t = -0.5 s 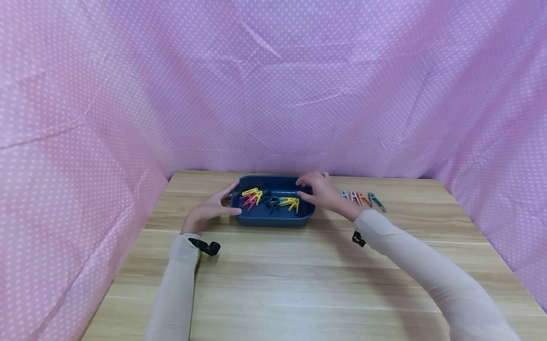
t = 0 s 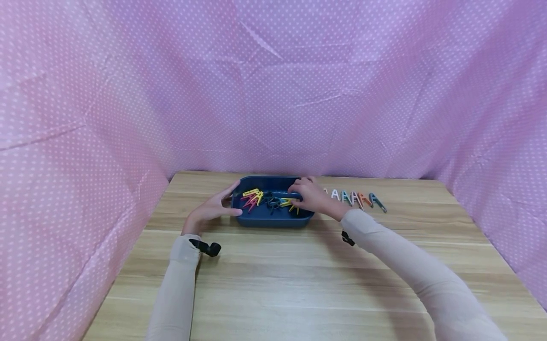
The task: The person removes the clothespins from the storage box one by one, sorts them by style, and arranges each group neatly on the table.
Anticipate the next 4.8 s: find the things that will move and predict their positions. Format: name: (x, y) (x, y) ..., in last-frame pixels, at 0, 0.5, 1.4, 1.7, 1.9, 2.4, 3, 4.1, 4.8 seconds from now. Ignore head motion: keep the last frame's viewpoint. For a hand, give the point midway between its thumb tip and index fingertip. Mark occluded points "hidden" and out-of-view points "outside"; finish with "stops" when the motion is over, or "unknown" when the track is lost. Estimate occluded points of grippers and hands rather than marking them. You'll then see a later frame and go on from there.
yellow clothespin: (288, 202) (289, 202) (289, 202) (289, 201) (289, 200) (294, 195) (321, 194) (334, 219) (328, 214)
right hand: (289, 199) (288, 203) (290, 204) (290, 203) (290, 203) (296, 199) (325, 200) (336, 226) (329, 222)

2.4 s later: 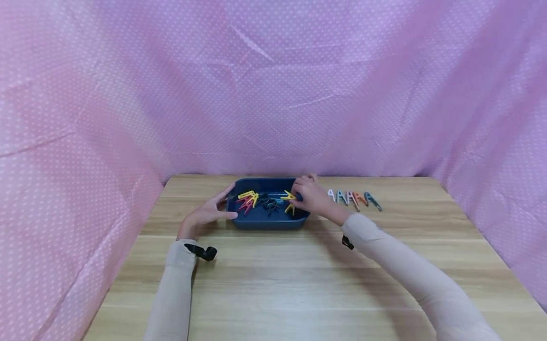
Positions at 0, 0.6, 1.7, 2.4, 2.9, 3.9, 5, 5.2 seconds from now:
yellow clothespin: (289, 196) (316, 194) (329, 219) (324, 214) stops
right hand: (291, 200) (320, 200) (331, 226) (325, 222) (321, 221) (316, 196) (292, 200) (290, 201)

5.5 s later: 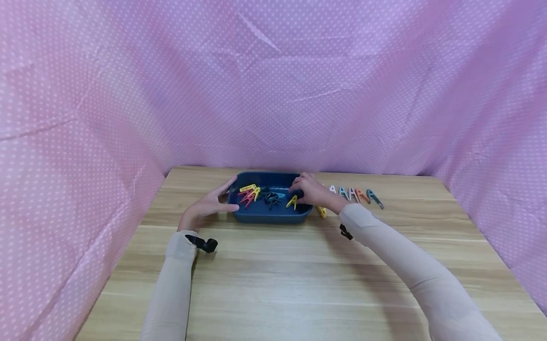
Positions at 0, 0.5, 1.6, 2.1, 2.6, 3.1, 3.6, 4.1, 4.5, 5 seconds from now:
yellow clothespin: (292, 202) (293, 202) (292, 202) (290, 203) (290, 201) (288, 200) (293, 199) (316, 200) (334, 203) (341, 213)
right hand: (291, 199) (289, 201) (289, 203) (289, 204) (289, 202) (288, 201) (293, 201) (318, 203) (336, 205) (340, 216)

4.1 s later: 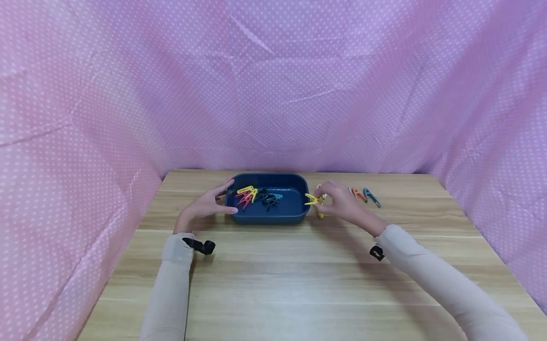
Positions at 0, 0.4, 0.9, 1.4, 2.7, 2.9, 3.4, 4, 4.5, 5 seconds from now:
yellow clothespin: (313, 200) (330, 202) (338, 213) (332, 213) (327, 211) stops
right hand: (314, 203) (332, 205) (337, 215) (332, 219) (327, 216) (327, 216) (328, 211) (305, 192) (288, 194) (279, 198)

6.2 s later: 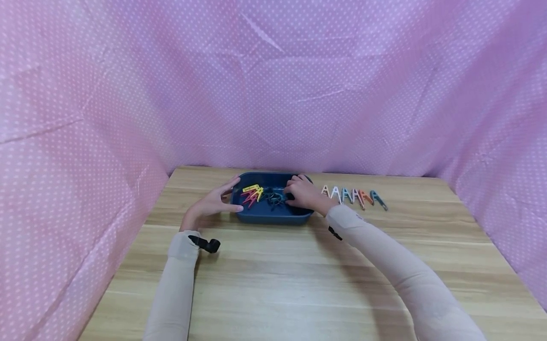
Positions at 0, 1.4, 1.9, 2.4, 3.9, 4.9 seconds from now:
light blue clothespin: (283, 196) (283, 197) (292, 197) (305, 192) (350, 212) (348, 215)
right hand: (283, 200) (284, 200) (295, 199) (309, 197) (354, 219) (350, 223)

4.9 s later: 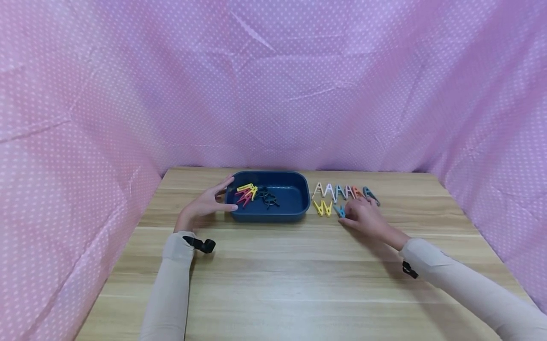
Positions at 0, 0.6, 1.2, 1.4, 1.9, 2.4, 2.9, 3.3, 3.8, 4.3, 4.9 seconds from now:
right hand: (343, 220) (341, 218) (340, 217) (340, 218) (336, 211) (325, 201) (303, 188) (281, 187) (258, 193) (246, 201) (243, 203)

